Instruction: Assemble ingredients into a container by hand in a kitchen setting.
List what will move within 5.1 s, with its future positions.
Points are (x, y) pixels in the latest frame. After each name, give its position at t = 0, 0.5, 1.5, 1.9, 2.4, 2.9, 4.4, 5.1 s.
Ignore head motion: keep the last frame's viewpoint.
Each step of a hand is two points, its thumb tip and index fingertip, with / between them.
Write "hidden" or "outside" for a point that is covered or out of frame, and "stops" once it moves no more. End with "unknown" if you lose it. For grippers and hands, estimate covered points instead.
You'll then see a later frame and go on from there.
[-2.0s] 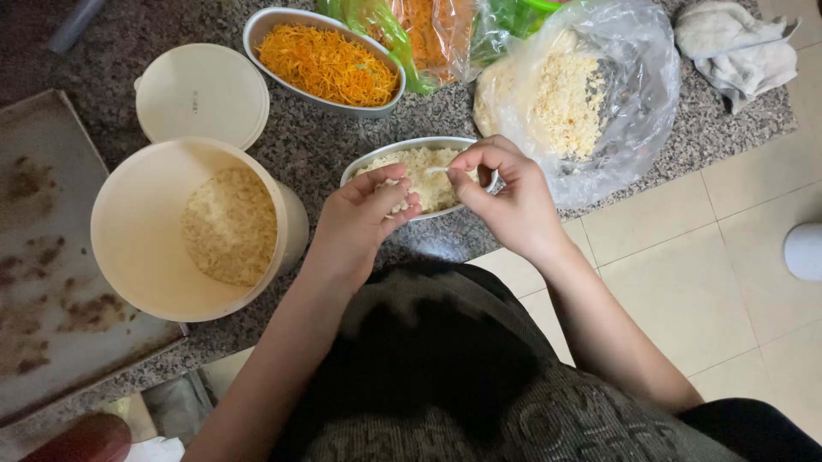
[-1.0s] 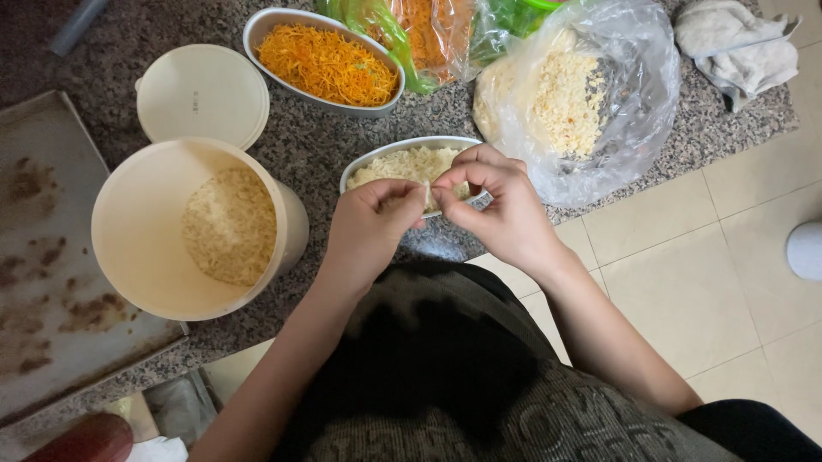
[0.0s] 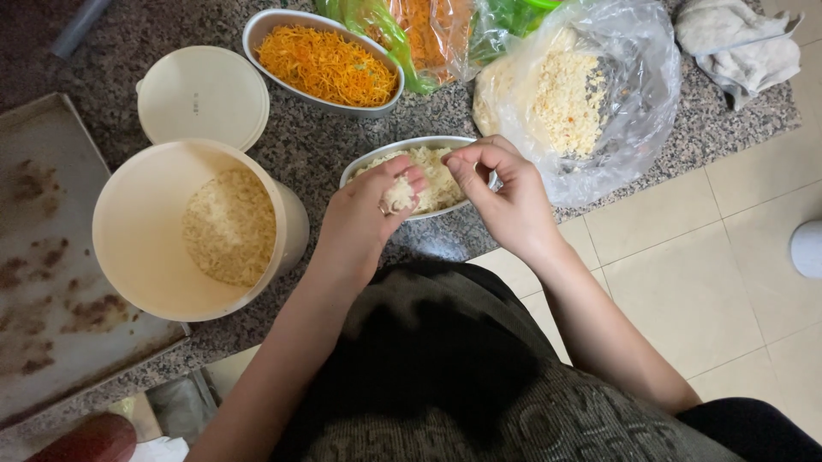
clump of white shredded chicken: (398, 195) (406, 187) (403, 192) (411, 187) (421, 189) (414, 194) (407, 198) (418, 195)
left hand: (392, 174)/(411, 157) (405, 198)/(414, 152) (410, 180)/(408, 170) (412, 176)/(408, 167) (417, 175)/(409, 164) (428, 184)/(425, 181) (408, 181)/(418, 170) (427, 189)/(418, 168)
right hand: (454, 164)/(449, 162) (421, 202)/(425, 191) (443, 182)/(441, 163) (448, 175)/(448, 169) (434, 185)/(435, 181) (436, 188)/(433, 183) (448, 177)/(447, 168) (437, 193)/(437, 188)

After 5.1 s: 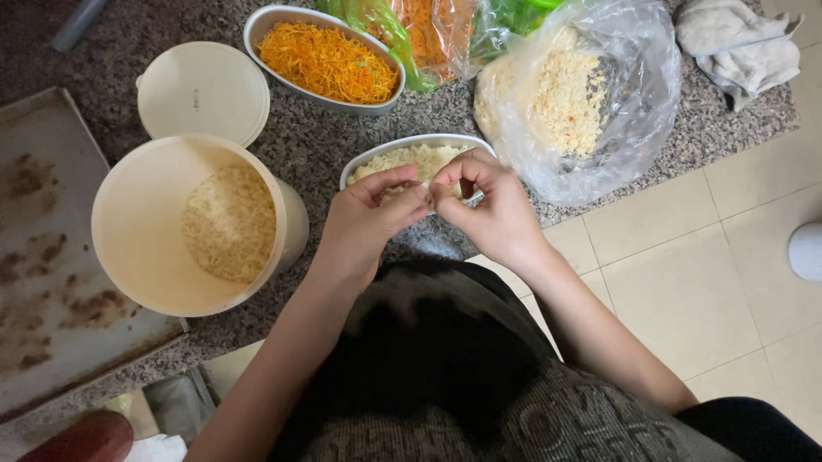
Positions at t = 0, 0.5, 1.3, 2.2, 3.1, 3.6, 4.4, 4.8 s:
clump of white shredded chicken: (417, 195) (408, 193) (404, 197) (422, 193) (433, 160) (455, 143) (466, 149) (458, 150)
left hand: (426, 189)/(417, 168) (420, 191)/(412, 169) (395, 172)/(406, 156) (423, 181)/(421, 166) (433, 160)/(437, 130) (453, 152)/(458, 115) (457, 157)/(470, 122) (458, 161)/(466, 123)
right hand: (436, 193)/(437, 188) (442, 184)/(443, 175) (425, 199)/(426, 183) (434, 189)/(434, 181) (485, 154)/(481, 145) (463, 153)/(467, 143) (479, 168)/(486, 159) (498, 163)/(497, 158)

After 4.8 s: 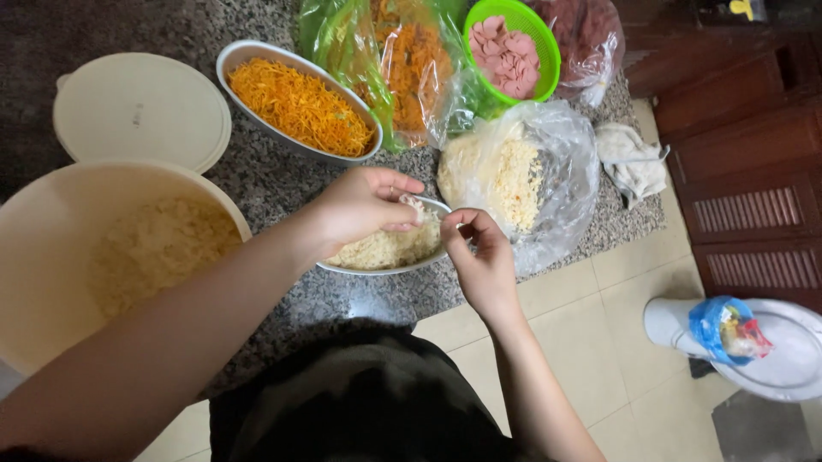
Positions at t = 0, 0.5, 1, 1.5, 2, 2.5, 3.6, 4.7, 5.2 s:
clump of white shredded chicken: (414, 209) (417, 213) (408, 216) (419, 223) (419, 219) (421, 221) (427, 229) (424, 223) (420, 226)
left hand: (417, 220)/(422, 186) (424, 215)/(424, 187) (416, 212)/(418, 188) (425, 219)/(425, 194) (419, 221)/(421, 191) (416, 217)/(428, 197) (418, 237)/(427, 205) (417, 228)/(428, 202) (414, 227)/(427, 203)
right hand: (447, 226)/(445, 222) (445, 220)/(445, 224) (444, 222)/(441, 221) (440, 226)/(437, 228) (428, 227)/(428, 229) (452, 221)/(445, 225) (465, 217)/(458, 218) (449, 224)/(444, 210) (459, 224)/(453, 225)

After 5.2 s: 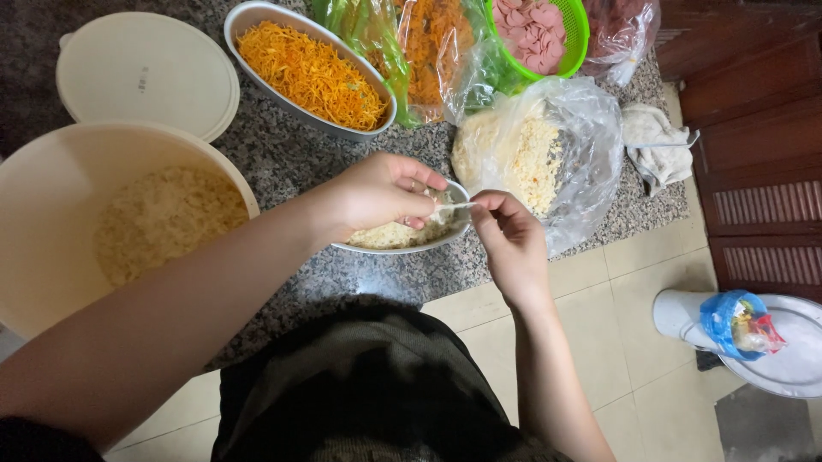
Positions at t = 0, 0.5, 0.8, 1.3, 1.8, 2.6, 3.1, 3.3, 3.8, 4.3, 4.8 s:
left hand: (428, 210)/(443, 185) (424, 211)/(442, 181) (431, 211)/(444, 181) (431, 215)/(443, 182) (427, 208)/(442, 183) (433, 209)/(441, 176) (431, 213)/(439, 176) (430, 208)/(440, 178) (439, 207)/(441, 179) stops
right hand: (476, 209)/(469, 210) (444, 218)/(442, 216) (482, 206)/(471, 208) (452, 214)/(449, 216) (442, 214)/(447, 206) (459, 207)/(451, 211) (449, 210)/(444, 212) (479, 204)/(471, 206) (467, 207)/(460, 210) (471, 203)/(465, 202) (462, 203)/(457, 207)

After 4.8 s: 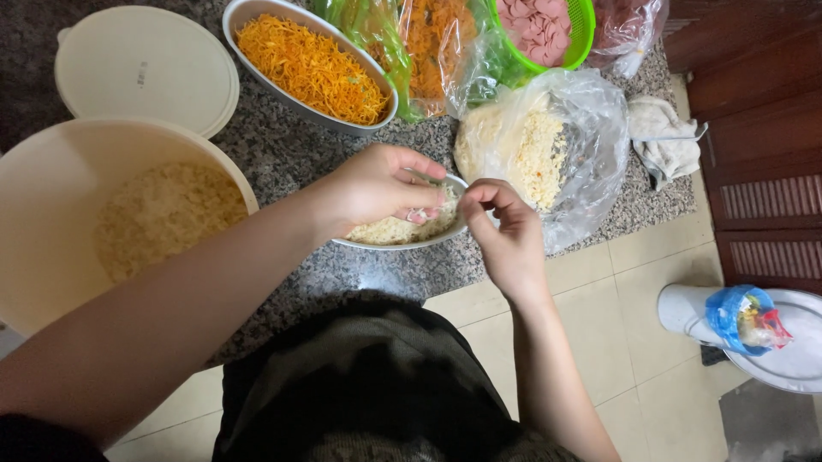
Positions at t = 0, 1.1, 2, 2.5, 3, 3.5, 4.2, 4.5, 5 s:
clump of white shredded chicken: (433, 205) (431, 204) (430, 205) (433, 204) (432, 208) (433, 208) (416, 215) (427, 213) (411, 220)
left hand: (446, 201)/(444, 178) (436, 200)/(438, 173) (437, 200)/(441, 176) (439, 197)/(440, 181) (433, 205)/(441, 176) (448, 207)/(443, 201) (440, 200)/(435, 203) (450, 208)/(441, 206) (442, 207)/(436, 212)
right hand: (464, 198)/(460, 202) (442, 211)/(444, 208) (456, 208)/(451, 198) (446, 208)/(446, 206) (464, 206)/(459, 202) (452, 204)/(449, 201) (467, 204)/(459, 208) (462, 204)/(456, 206) (479, 202)/(470, 207)

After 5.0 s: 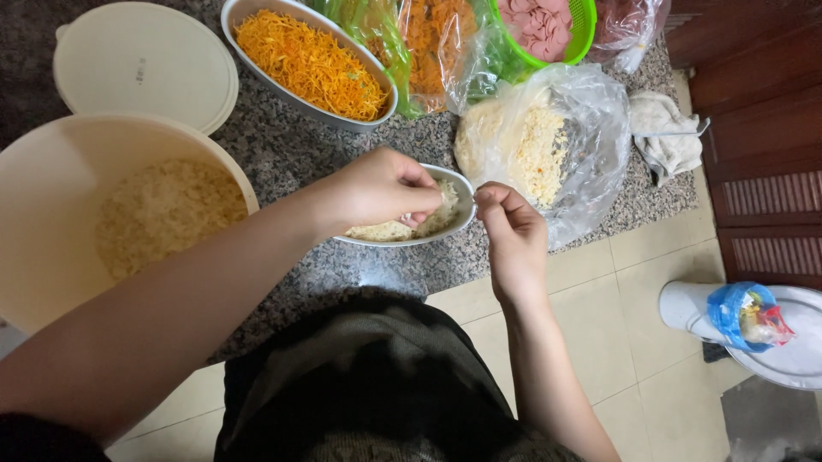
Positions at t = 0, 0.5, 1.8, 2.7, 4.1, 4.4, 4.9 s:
clump of white shredded chicken: (414, 216) (425, 214) (422, 208) (407, 207) (436, 197) (442, 195) (431, 187)
left hand: (445, 202)/(439, 208) (444, 215)/(437, 212) (422, 211)/(439, 163) (412, 206)/(429, 153) (443, 205)/(432, 198) (438, 205)/(429, 196) (439, 193)/(431, 184)
right hand: (482, 198)/(473, 203) (450, 203)/(447, 202) (422, 215)/(426, 206) (416, 216)/(417, 214) (444, 201)/(441, 201) (462, 198)/(459, 200) (407, 219)/(409, 224)

